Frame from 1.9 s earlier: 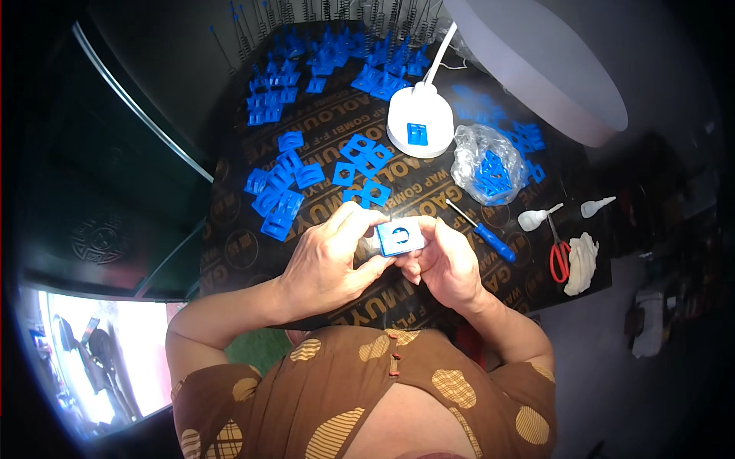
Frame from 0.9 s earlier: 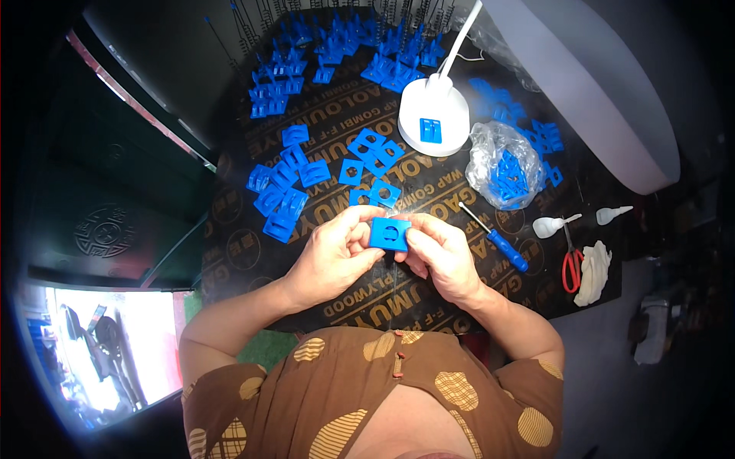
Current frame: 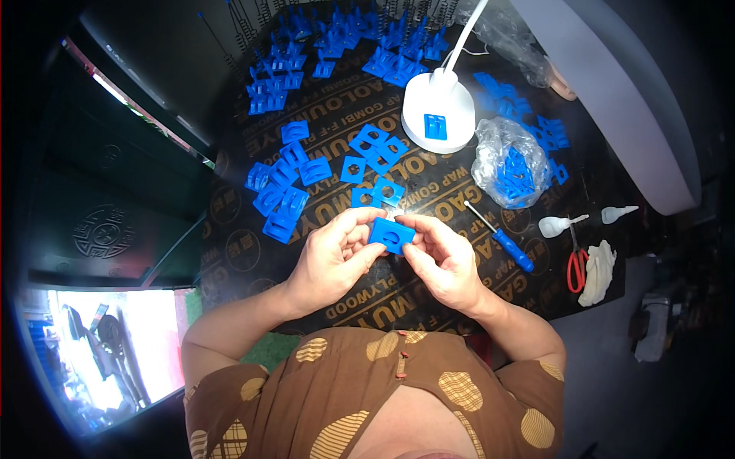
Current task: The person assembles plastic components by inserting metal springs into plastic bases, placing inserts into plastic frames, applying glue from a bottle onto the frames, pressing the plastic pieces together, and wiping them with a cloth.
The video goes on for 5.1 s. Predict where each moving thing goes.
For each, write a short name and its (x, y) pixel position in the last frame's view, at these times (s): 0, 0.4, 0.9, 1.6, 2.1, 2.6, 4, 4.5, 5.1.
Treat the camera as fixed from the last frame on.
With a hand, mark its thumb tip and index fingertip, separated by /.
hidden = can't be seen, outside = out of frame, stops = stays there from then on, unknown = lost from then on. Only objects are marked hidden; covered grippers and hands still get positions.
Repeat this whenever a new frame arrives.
blue plastic base assembly with metal spring: (392, 235) (389, 240) (391, 249) (415, 268) (445, 283) (437, 290) (432, 289) (427, 280) (412, 287)
white cloth: (598, 273) (598, 273) (598, 273) (596, 264) (593, 288) (494, 277) (493, 273) (493, 273) (470, 276)
left hand: (377, 249)/(380, 215) (375, 251)/(386, 223) (375, 256)/(385, 233) (402, 266)/(419, 250) (438, 285)/(454, 265) (434, 291)/(443, 277) (416, 283)/(424, 282) (426, 289)/(437, 269) (403, 272)/(424, 284)
right hand: (405, 252)/(401, 221) (405, 259)/(401, 224) (417, 281)/(417, 239) (593, 261)/(610, 255) (598, 284)/(609, 270) (488, 285)/(499, 259) (436, 297)/(449, 302) (433, 290)/(439, 297) (468, 285)/(474, 262)

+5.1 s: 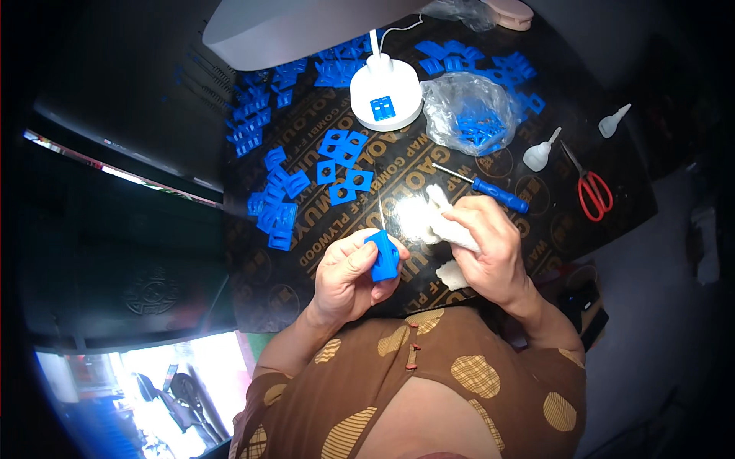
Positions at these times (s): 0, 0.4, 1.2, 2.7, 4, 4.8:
blue plastic base assembly with metal spring: (382, 256) (393, 268) (377, 252) (387, 222) (369, 194) (377, 207)
white cloth: (451, 233) (417, 243) (466, 270) (632, 191) stops
left hand: (365, 243)/(399, 251) (383, 255)/(403, 251) (365, 241)/(391, 245) (384, 229)/(384, 178) (358, 212)/(357, 180) (361, 216)/(370, 189)
right hand: (457, 243)/(448, 217) (432, 266)/(415, 235) (480, 275)/(469, 256) (438, 191)/(429, 179) (386, 197)/(384, 200) (389, 202)/(389, 206)

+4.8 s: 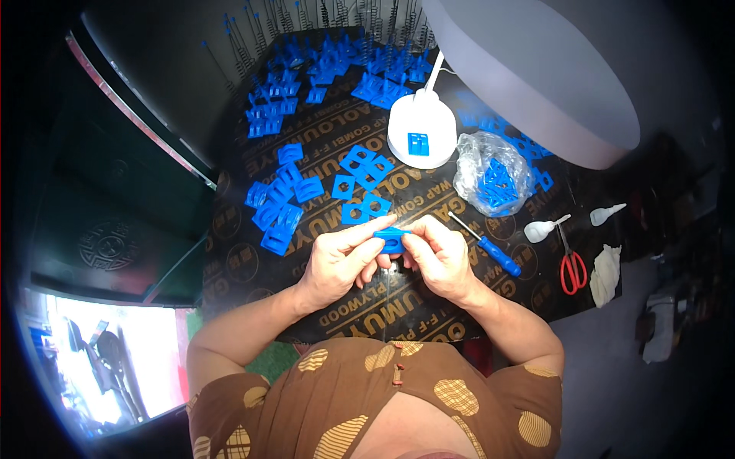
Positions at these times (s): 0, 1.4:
right hand: (405, 238)/(402, 240) (399, 242)/(400, 222)

